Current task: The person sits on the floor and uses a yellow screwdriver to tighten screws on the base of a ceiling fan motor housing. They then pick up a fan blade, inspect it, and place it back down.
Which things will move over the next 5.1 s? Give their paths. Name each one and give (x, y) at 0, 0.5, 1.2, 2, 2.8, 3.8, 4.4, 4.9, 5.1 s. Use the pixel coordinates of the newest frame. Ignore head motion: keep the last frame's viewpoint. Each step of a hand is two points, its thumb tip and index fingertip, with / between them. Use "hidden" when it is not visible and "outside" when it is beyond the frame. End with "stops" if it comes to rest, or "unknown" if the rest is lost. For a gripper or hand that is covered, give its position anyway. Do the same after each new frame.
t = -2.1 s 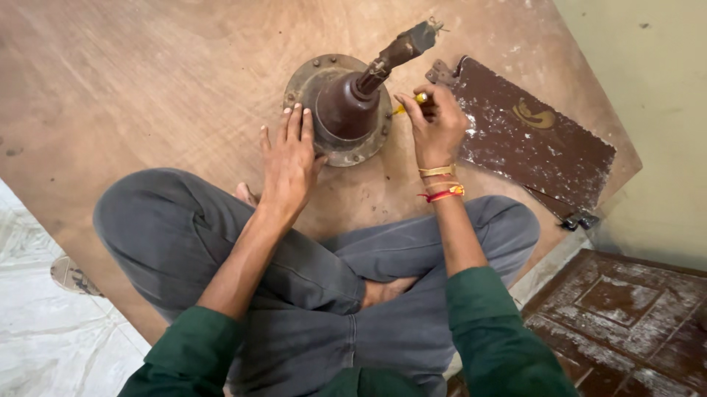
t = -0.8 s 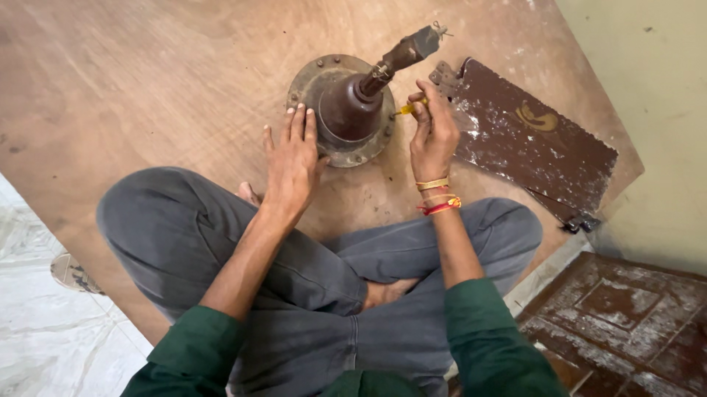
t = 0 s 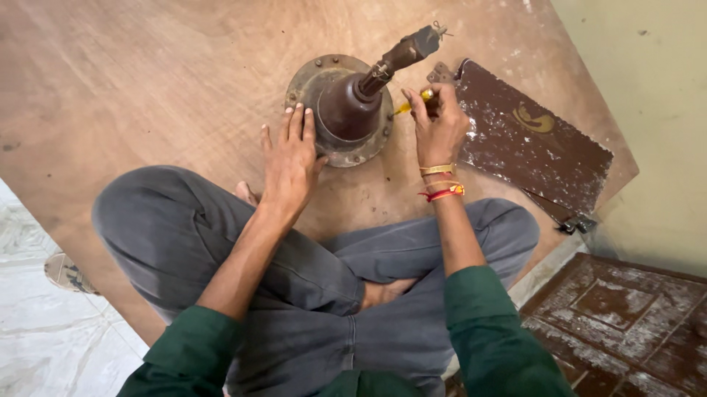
yellow screwdriver: (411, 104) (406, 103) (411, 108) (406, 106) (403, 110) (398, 110) (392, 109) (411, 158) (405, 158)
right hand: (408, 92)/(425, 91) (402, 99)/(416, 83) (402, 95)/(425, 103) (402, 98)/(408, 87) (392, 88)/(430, 116) (396, 111)/(404, 106) (396, 106)/(410, 111) (412, 153)/(417, 150) (409, 167)/(417, 161)

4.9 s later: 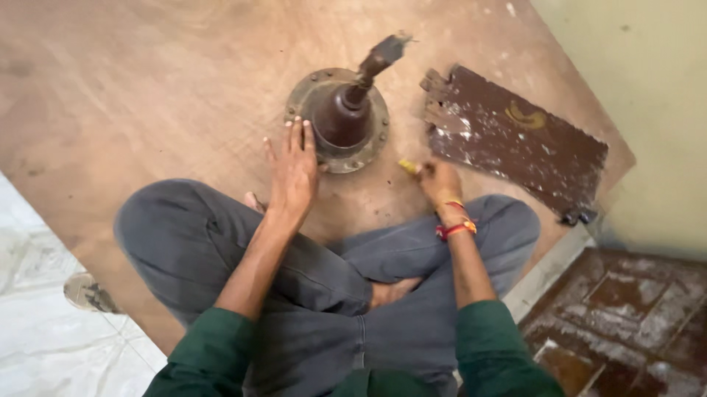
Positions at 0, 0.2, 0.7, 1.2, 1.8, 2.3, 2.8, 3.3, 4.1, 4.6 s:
yellow screwdriver: (411, 168) (406, 168) (408, 172) (413, 173) hidden hidden (426, 180) (426, 180) (426, 180) hidden
brown fan blade with gold motif: (514, 147) (514, 147) (514, 147) (514, 147) (514, 147) (514, 147) (514, 147) (522, 153) (580, 123) (577, 153)
left hand: (325, 168)/(304, 121) (325, 168)/(305, 122) (330, 170)/(312, 122) (336, 175)/(305, 121) (341, 169)/(303, 121) (347, 189)/(329, 120) (348, 183)/(317, 114) (340, 145)/(340, 113) (442, 165)/(439, 146) (428, 157)/(427, 166)
right hand: (412, 163)/(417, 161) (410, 176)/(417, 171) (410, 173)/(417, 172) (417, 161)/(422, 161) (392, 162)/(411, 130) (398, 166)/(405, 138) (435, 155)/(466, 137) (453, 159)/(469, 120) (465, 139)/(458, 131) (545, 194)/(605, 202)

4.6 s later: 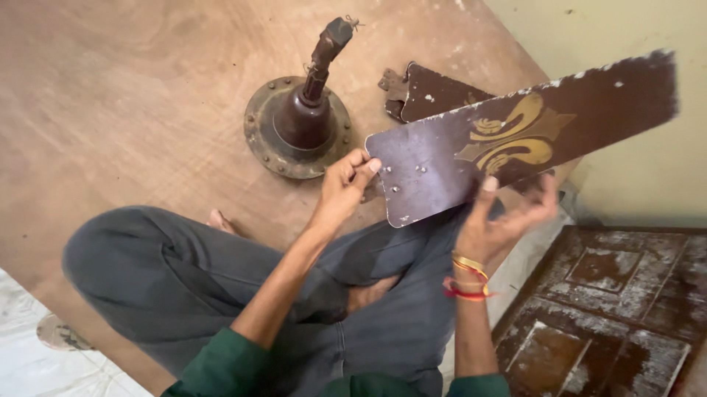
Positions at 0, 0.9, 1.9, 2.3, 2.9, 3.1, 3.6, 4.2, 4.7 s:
brown fan blade with gold motif: (517, 135) (501, 152) (501, 158) (542, 174) (494, 170) (449, 181) (413, 176) (404, 171) (426, 175)
left hand: (376, 163)/(378, 172) (359, 160)/(360, 153) (366, 158)/(367, 157) (411, 171)/(411, 170) (349, 176)/(349, 171) (305, 192)/(305, 188) (270, 196)/(268, 198) stops
right hand: (489, 180)/(544, 177) (485, 184)/(471, 200) (446, 188)/(480, 163) (561, 221)/(554, 212) (472, 206)/(479, 213) (423, 204)/(452, 178) (376, 226)/(407, 184) (381, 221)/(403, 193) (422, 215)/(422, 189)

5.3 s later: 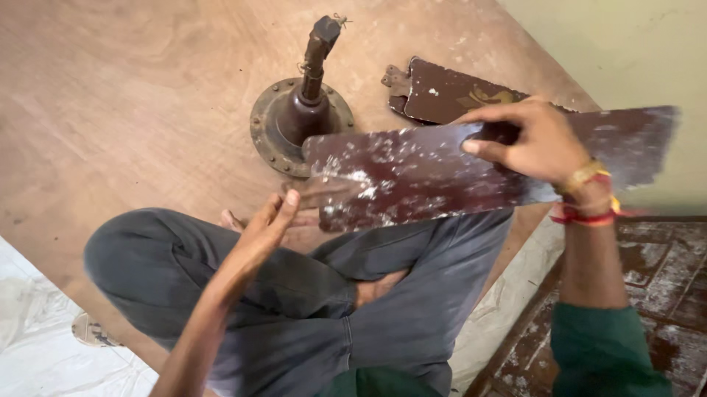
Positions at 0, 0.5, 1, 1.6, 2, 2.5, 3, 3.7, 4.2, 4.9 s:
brown fan blade with gold motif: (486, 165) (414, 184) (414, 184) (414, 187) (493, 171) (508, 107) (455, 133) (456, 133) (453, 138) (453, 138)
left hand: (291, 191)/(309, 199) (275, 198)/(288, 199) (275, 191)/(285, 191) (278, 193)/(288, 198) (353, 158)/(365, 164) (276, 160)/(261, 154) (260, 158)/(267, 159) (262, 157)/(276, 160) (257, 156)/(269, 164) (454, 382)/(466, 364)
right hand: (467, 146)/(461, 125) (389, 202)/(417, 150) (375, 235)/(392, 209) (393, 223)/(385, 271) (435, 208)/(426, 209) (467, 116)/(456, 120) (412, 137)/(403, 146) (416, 141)/(413, 152) (381, 168)/(387, 177) (376, 193)/(394, 187)

